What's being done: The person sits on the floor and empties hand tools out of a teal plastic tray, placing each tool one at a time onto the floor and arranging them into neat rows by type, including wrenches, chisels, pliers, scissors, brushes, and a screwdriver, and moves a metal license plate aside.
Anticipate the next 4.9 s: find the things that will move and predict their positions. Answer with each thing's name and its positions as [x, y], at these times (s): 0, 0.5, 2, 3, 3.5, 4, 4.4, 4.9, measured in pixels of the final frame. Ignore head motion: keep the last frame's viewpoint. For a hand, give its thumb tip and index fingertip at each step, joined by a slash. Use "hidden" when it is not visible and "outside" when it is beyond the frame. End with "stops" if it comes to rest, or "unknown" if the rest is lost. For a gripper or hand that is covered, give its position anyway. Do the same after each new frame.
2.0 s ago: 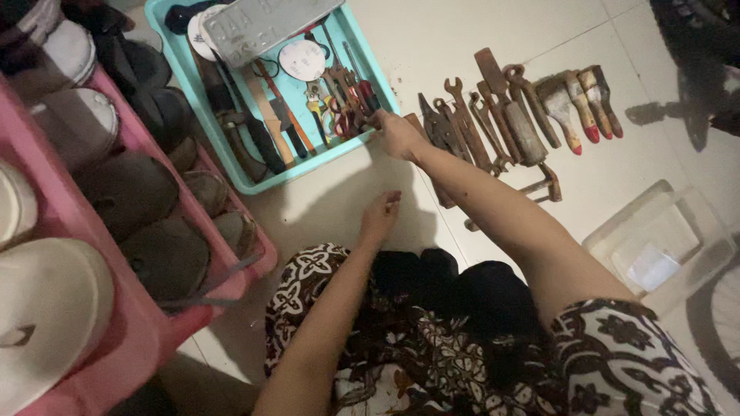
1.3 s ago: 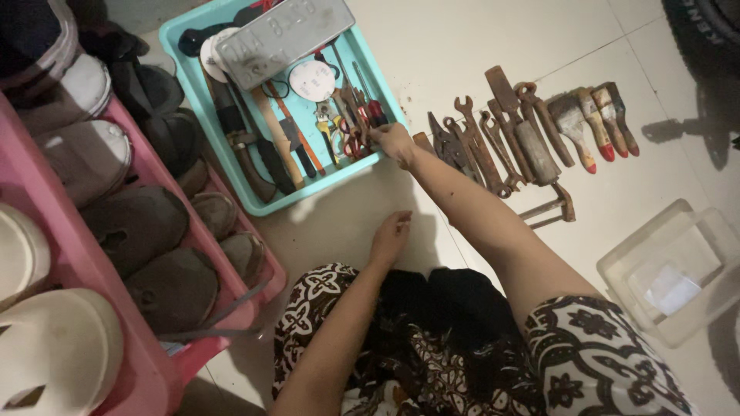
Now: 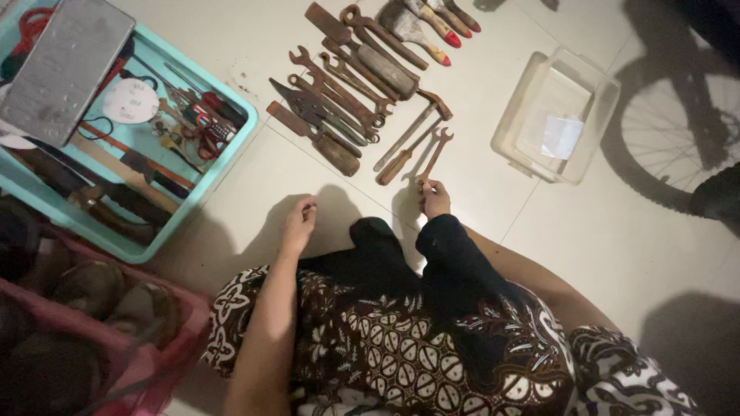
rusty open-end wrench: hidden hidden hidden hidden [186, 106] [208, 112] [315, 151] [424, 161]
left hand: [313, 209]/[311, 200] [315, 209]/[313, 200] [306, 211]/[305, 200] [287, 205]/[286, 195] [286, 207]/[285, 194] [286, 207]/[286, 198] [307, 208]/[305, 200] [327, 217]/[329, 205]
right hand: [426, 183]/[421, 185] [425, 180]/[428, 181] [377, 155]/[380, 145] [222, 135]/[209, 114] [224, 121]/[219, 101] [248, 131]/[244, 124] [335, 177]/[332, 166] [410, 197]/[415, 189]

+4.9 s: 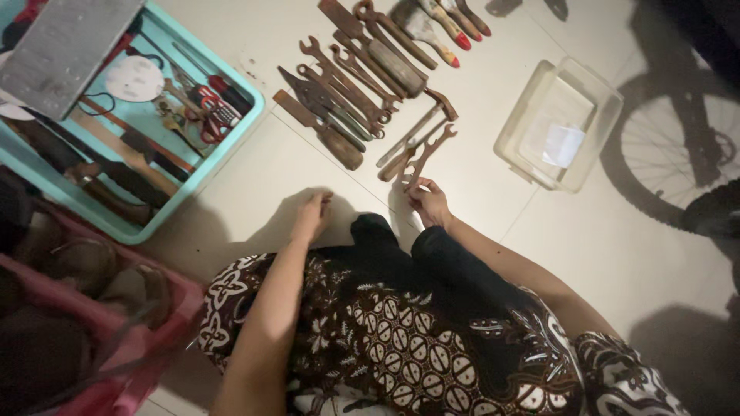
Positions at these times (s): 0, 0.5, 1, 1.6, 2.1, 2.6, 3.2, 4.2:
rusty open-end wrench: [429, 155] [441, 161] [445, 157] stops
left hand: [327, 207]/[329, 195] [325, 207]/[327, 196] [324, 207]/[325, 196] [325, 207]/[325, 195] [320, 208]/[321, 197] [316, 206]/[315, 198] [309, 208]/[310, 196] [305, 207]/[304, 192]
right hand: [411, 191]/[416, 183] [430, 177]/[436, 172] [431, 177]/[436, 172] [435, 179]/[437, 173] [434, 176]/[442, 171] [402, 143]/[411, 132] [279, 124]/[276, 118] [208, 107]/[206, 113]

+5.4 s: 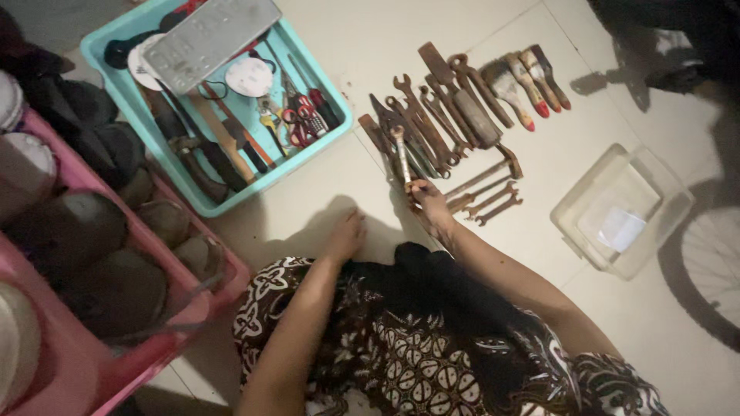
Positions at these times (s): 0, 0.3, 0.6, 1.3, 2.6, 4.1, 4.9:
small silver wrench: [402, 156] [449, 179] [480, 190] [513, 218] [516, 213] [485, 231] [485, 231]
left hand: [364, 229]/[362, 217] [366, 232]/[366, 217] [367, 236]/[367, 213] [372, 238]/[375, 216] [370, 239]/[377, 216] [333, 222]/[321, 185] [289, 212]/[253, 187]
right hand: [413, 188]/[411, 188] [451, 208]/[448, 209] [473, 220]/[473, 219] [494, 238]/[487, 238] [486, 226]/[481, 229] [376, 213]/[374, 209] [323, 195]/[320, 190]

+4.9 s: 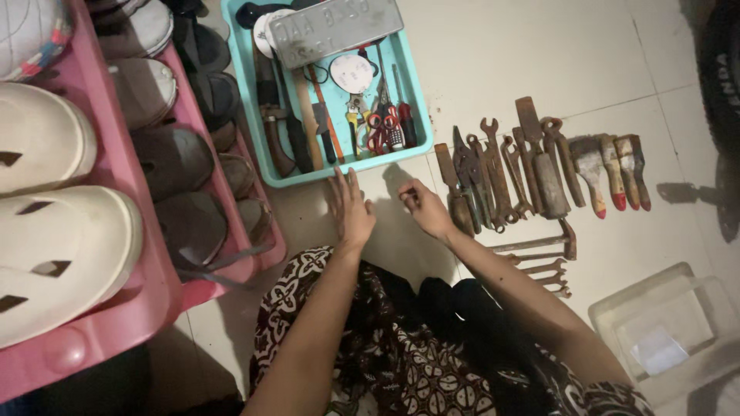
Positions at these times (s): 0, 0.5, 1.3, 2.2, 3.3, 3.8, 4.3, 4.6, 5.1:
yellow-handled pruning shears: [357, 118] [357, 118] [350, 124] [371, 149] [433, 200] [435, 190] stops
left hand: [368, 203]/[349, 171] [371, 202]/[347, 168] [370, 205]/[347, 169] [372, 205]/[353, 170] [385, 221]/[386, 204] stops
right hand: [406, 199]/[405, 193] [366, 168]/[347, 151] [348, 170]/[347, 156] [402, 155]/[394, 150] [464, 225]/[462, 226] [461, 217]/[459, 206] [443, 232]/[455, 202] [441, 227]/[441, 215] [447, 249]/[426, 221]

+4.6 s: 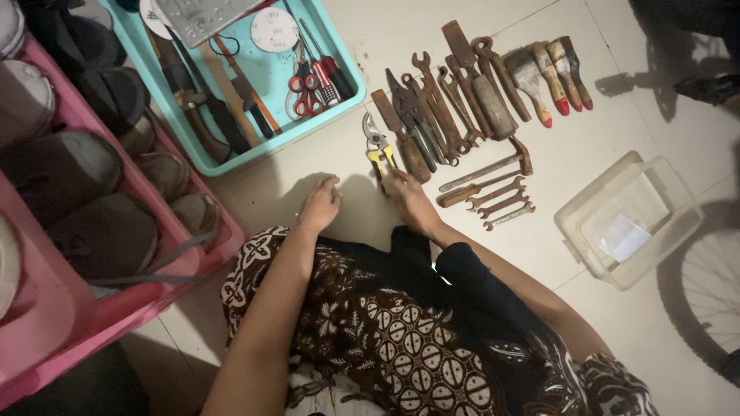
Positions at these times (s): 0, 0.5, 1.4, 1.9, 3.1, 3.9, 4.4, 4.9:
red and white striped screwdriver: [321, 75] [321, 75] [321, 75] [321, 75] [321, 75] [310, 84] [318, 79] [360, 127]
right hand: [396, 187]/[395, 175] [408, 208]/[380, 184] [404, 203]/[386, 179] [407, 210]/[390, 181] [352, 139]/[339, 118] [314, 123]/[316, 113] [322, 107]/[335, 99] [373, 149]/[360, 151]

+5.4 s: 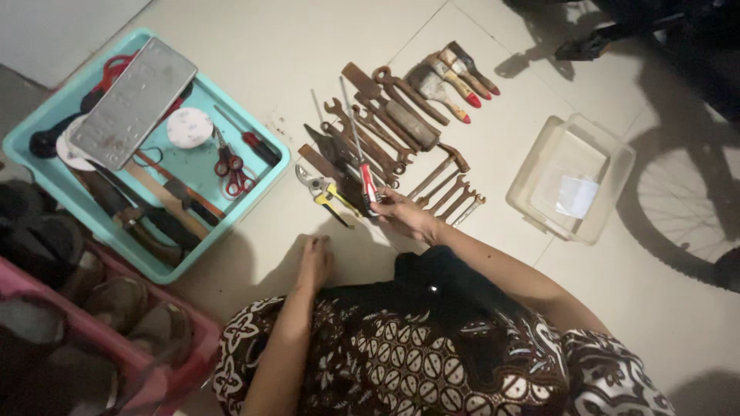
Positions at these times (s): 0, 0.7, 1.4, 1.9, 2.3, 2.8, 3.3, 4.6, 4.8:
red and white striped screwdriver: [365, 172] [459, 153] [481, 138] [480, 131] [478, 130] stops
left hand: [328, 253]/[326, 235] [342, 270]/[329, 232] [348, 270]/[331, 233] [349, 270]/[336, 234] [349, 273]/[336, 234] [348, 273]/[335, 234] [341, 269]/[333, 236] [251, 237]/[222, 219] [255, 237]/[232, 217]
right hand: [371, 205]/[368, 194] [441, 178]/[444, 174] [470, 153]/[482, 149] [464, 147]/[474, 137] [459, 151]/[468, 134] [453, 155]/[461, 139] [399, 154]/[404, 134] [258, 170]/[255, 155] [255, 169]/[249, 151]

